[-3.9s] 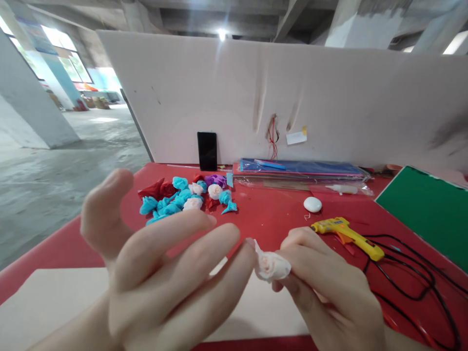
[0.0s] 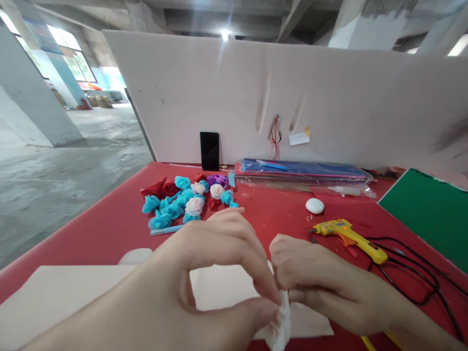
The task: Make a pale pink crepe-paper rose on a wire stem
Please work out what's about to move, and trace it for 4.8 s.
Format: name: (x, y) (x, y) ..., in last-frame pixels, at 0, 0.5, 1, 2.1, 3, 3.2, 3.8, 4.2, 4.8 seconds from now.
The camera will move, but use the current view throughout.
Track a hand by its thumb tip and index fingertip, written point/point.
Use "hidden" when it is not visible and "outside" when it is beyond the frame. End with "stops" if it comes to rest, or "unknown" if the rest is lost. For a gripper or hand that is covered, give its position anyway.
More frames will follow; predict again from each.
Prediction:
pale pink crepe-paper rose on a wire stem: (279, 324) (278, 323) (273, 317) (293, 336) (281, 334) (280, 334) (276, 337) (274, 341) (270, 316)
left hand: (273, 301)/(279, 319) (270, 317)/(261, 323) (248, 300)/(257, 318) (276, 343)/(266, 344) (266, 333)/(260, 333) (265, 341)/(259, 340) (264, 329)/(256, 326) (268, 323)/(256, 335) (264, 247)/(255, 274)
right hand: (283, 294)/(288, 323) (281, 293)/(289, 322) (284, 297)/(295, 330) (304, 316)/(307, 349) (280, 318)/(294, 348) (282, 322)/(291, 350) (278, 324)/(297, 347) (278, 325)/(294, 343) (279, 292)/(279, 315)

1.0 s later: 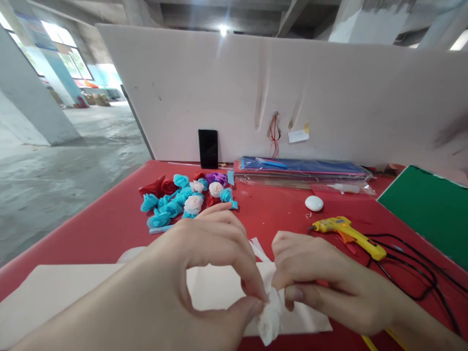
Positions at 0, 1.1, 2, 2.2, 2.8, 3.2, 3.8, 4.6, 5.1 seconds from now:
pale pink crepe-paper rose on a wire stem: (271, 316) (291, 335) (279, 332) (278, 332) (274, 335) (272, 339) (268, 314) (292, 324) (296, 320)
left hand: (246, 298)/(255, 316) (274, 341)/(264, 343) (264, 331)/(258, 331) (263, 339)/(257, 339) (262, 328)/(254, 324) (266, 321)/(254, 333) (262, 244)/(253, 272) (285, 305)/(283, 309) (300, 294)/(293, 319)
right hand: (282, 295)/(294, 328) (302, 315)/(306, 347) (278, 317)/(292, 346) (280, 321)/(290, 348) (276, 323)/(295, 345) (276, 323)/(292, 340) (277, 290)/(278, 314) (300, 266)/(280, 276) (311, 263)/(284, 273)

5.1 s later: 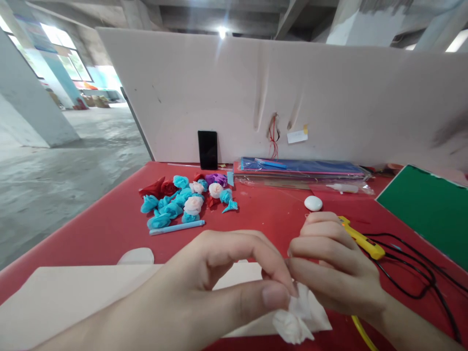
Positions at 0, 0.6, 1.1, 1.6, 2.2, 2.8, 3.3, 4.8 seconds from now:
pale pink crepe-paper rose on a wire stem: (294, 316) (300, 306) (271, 314) (271, 311) (266, 284) (258, 252) (262, 253) (277, 270)
left hand: (298, 291)/(291, 315) (287, 280)/(303, 313) (282, 290)/(267, 308) (282, 287)/(266, 307) (283, 257)/(281, 274) (263, 253)/(280, 234) (259, 257)/(273, 228) (299, 289)/(281, 235)
right hand: (309, 261)/(283, 272) (311, 281)/(293, 286) (286, 285)/(292, 307) (282, 282)/(290, 306) (273, 267)/(298, 294) (262, 257)/(272, 299) (256, 266)/(277, 302) (273, 292)/(304, 327)

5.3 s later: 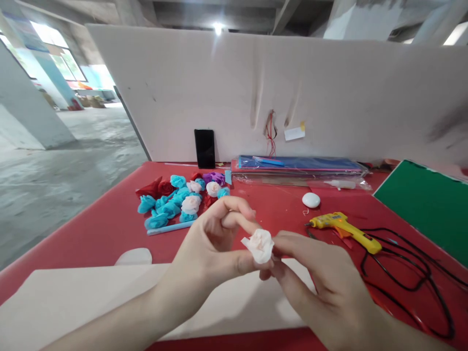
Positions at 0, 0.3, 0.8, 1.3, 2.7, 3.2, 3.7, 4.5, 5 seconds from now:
pale pink crepe-paper rose on a wire stem: (260, 246) (261, 253) (255, 244) (256, 248) (258, 248) (269, 249) (271, 251) (282, 283) (271, 298)
left hand: (281, 255)/(255, 224) (291, 281)/(254, 231) (285, 255)/(248, 228) (288, 261)/(247, 229) (295, 277)/(259, 233) (290, 273)/(259, 243) (269, 259)/(262, 229) (275, 258)/(274, 229) (276, 264)/(283, 238)
right hand: (268, 261)/(261, 278) (282, 253)/(277, 270) (304, 255)/(306, 272) (291, 251)/(282, 271) (275, 254)/(272, 286) (285, 260)/(273, 283) (270, 247)/(258, 266) (283, 262)/(276, 286) (284, 278)/(289, 303)

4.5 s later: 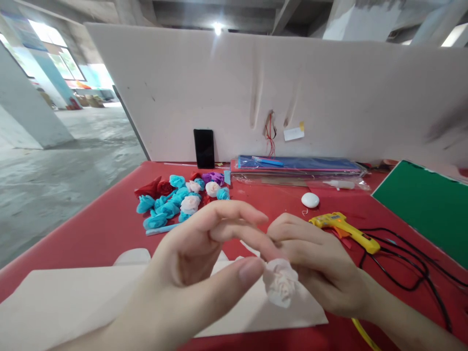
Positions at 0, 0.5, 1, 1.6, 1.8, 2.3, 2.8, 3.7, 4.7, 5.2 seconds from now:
pale pink crepe-paper rose on a wire stem: (280, 283) (270, 298) (261, 299) (268, 295) (273, 299) (268, 315) (269, 325) (267, 334) (281, 306) (274, 295)
left hand: (274, 257)/(273, 228) (274, 263)/(282, 238) (281, 264)/(288, 252) (263, 263)/(264, 294) (262, 265)/(261, 291) (278, 289)/(272, 258) (260, 297)/(271, 295) (272, 307)/(278, 303) (250, 235)/(274, 253) (266, 252)/(282, 264)
right hand: (281, 261)/(274, 286) (282, 278)/(288, 303) (280, 279)/(275, 301) (279, 273)/(284, 298) (277, 279)/(274, 301) (283, 289)/(286, 311) (285, 296)/(275, 316) (273, 297)/(284, 331) (279, 276)/(264, 300) (279, 273)/(270, 295)

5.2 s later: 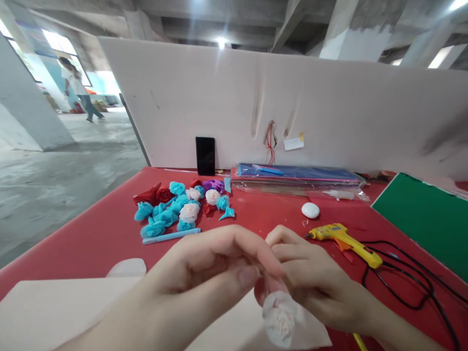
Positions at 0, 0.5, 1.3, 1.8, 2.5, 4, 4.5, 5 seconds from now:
pale pink crepe-paper rose on a wire stem: (280, 318) (280, 309) (284, 306) (285, 307) (285, 311) (274, 267) (270, 254) (256, 236)
left hand: (271, 270)/(290, 286) (272, 270)/(288, 275) (265, 293)/(274, 308) (269, 285)/(268, 303) (275, 293)/(263, 309) unknown
right hand: (284, 292)/(273, 316) (280, 290)/(266, 311) (285, 285)/(264, 300) (287, 284)/(265, 298) (283, 287)/(265, 301) (282, 261)/(270, 280) (271, 253)/(268, 280) (256, 243)/(259, 272)

